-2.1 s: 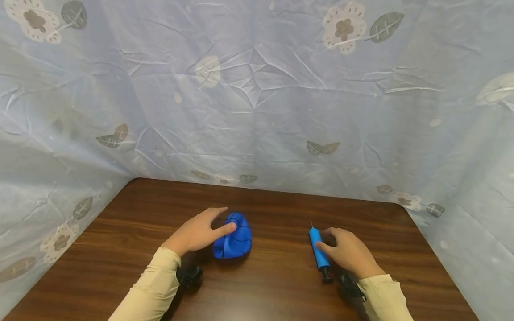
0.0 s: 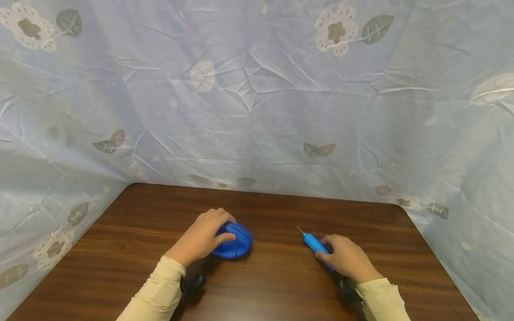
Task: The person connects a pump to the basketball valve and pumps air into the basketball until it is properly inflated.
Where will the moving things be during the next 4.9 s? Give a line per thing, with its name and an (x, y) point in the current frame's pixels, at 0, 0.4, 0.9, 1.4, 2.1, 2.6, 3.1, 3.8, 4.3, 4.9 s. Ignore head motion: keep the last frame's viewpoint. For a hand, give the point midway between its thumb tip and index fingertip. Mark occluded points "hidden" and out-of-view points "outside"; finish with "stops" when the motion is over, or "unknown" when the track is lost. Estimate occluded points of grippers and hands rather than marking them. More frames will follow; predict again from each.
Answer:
deflated blue mini basketball: (232, 242) (236, 229) (229, 234) (231, 239) (232, 229) (230, 229) (235, 220) (237, 222) (236, 224) (235, 230)
blue hand pump with black plunger: (320, 251) (320, 251) (320, 251) (321, 251) (321, 250) (321, 251) (314, 230) (302, 232) (295, 234) (290, 238)
right hand: (315, 250) (316, 251) (315, 251) (317, 251) (316, 251) (317, 253) (310, 230) (300, 230) (292, 233) (287, 236)

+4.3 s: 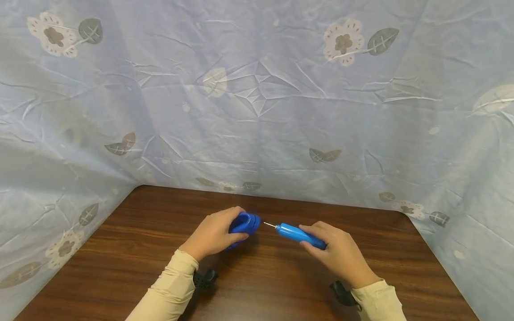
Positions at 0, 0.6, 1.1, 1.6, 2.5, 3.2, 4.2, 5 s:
deflated blue mini basketball: (243, 226) (243, 232) (244, 232) (247, 231) (249, 233) (251, 235) (250, 239) (251, 240)
blue hand pump with black plunger: (302, 236) (297, 240) (296, 240) (296, 243) (298, 243) (298, 243) (296, 245) (295, 246)
left hand: (247, 226) (245, 230) (247, 231) (250, 231) (255, 235) (257, 236) (257, 239) (259, 240)
right hand: (299, 235) (294, 238) (293, 239) (293, 241) (295, 242) (294, 242) (291, 244) (291, 245)

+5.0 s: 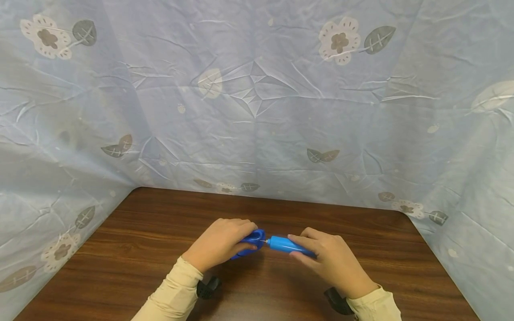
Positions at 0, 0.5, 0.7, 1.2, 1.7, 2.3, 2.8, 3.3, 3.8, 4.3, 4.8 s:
deflated blue mini basketball: (248, 242) (249, 243) (251, 239) (248, 246) (247, 250) (247, 253) (248, 256) (249, 256) (253, 255) (252, 248) (250, 247)
left hand: (257, 241) (257, 241) (259, 236) (261, 240) (261, 242) (262, 250) (263, 252) (267, 252) (270, 251) (266, 247) (264, 243)

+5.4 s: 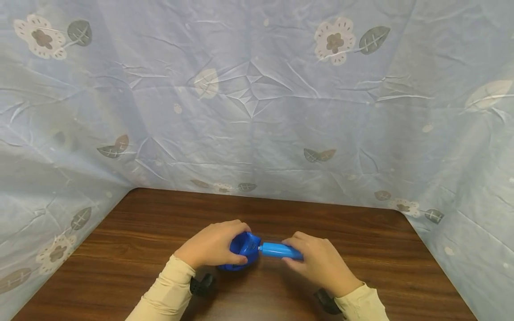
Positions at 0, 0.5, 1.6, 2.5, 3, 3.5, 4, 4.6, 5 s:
deflated blue mini basketball: (242, 249) (245, 242) (247, 236) (258, 226) (251, 217) (249, 220) (251, 216) (258, 215) (255, 213)
blue hand pump with black plunger: (284, 251) (284, 247) (283, 248) (282, 248) (281, 247) (278, 247) (274, 246) (273, 248) (268, 246)
left hand: (249, 246) (249, 236) (252, 230) (260, 218) (257, 227) (273, 242) (271, 236) (272, 237) (267, 237)
right hand: (282, 251) (286, 248) (286, 252) (285, 256) (284, 255) (281, 255) (277, 259) (282, 269) (281, 278)

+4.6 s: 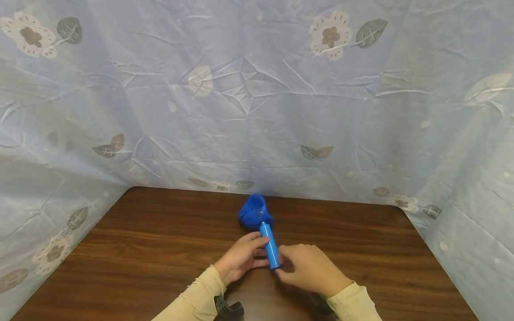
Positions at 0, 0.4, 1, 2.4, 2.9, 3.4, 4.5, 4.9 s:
deflated blue mini basketball: (255, 213) (252, 212) (252, 212) (247, 211) stops
blue hand pump with black plunger: (270, 246) (265, 244) (265, 247) (262, 242) (255, 240) (262, 243) (258, 239) (263, 239)
left hand: (269, 236) (265, 235) (265, 236) (261, 232) (254, 225) (263, 234) (258, 229) (263, 231)
right hand: (279, 268) (278, 276) (275, 280) (274, 272) (272, 300) (271, 273) (273, 283) (273, 269)

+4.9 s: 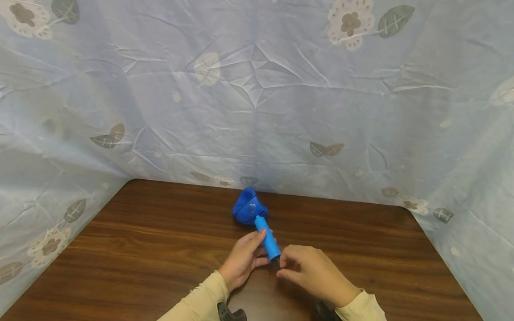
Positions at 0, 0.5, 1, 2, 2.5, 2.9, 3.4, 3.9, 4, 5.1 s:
right hand: (279, 271) (281, 275) (283, 297) (277, 274) (278, 295) (276, 285) (274, 281) (271, 302) (272, 299) (274, 294)

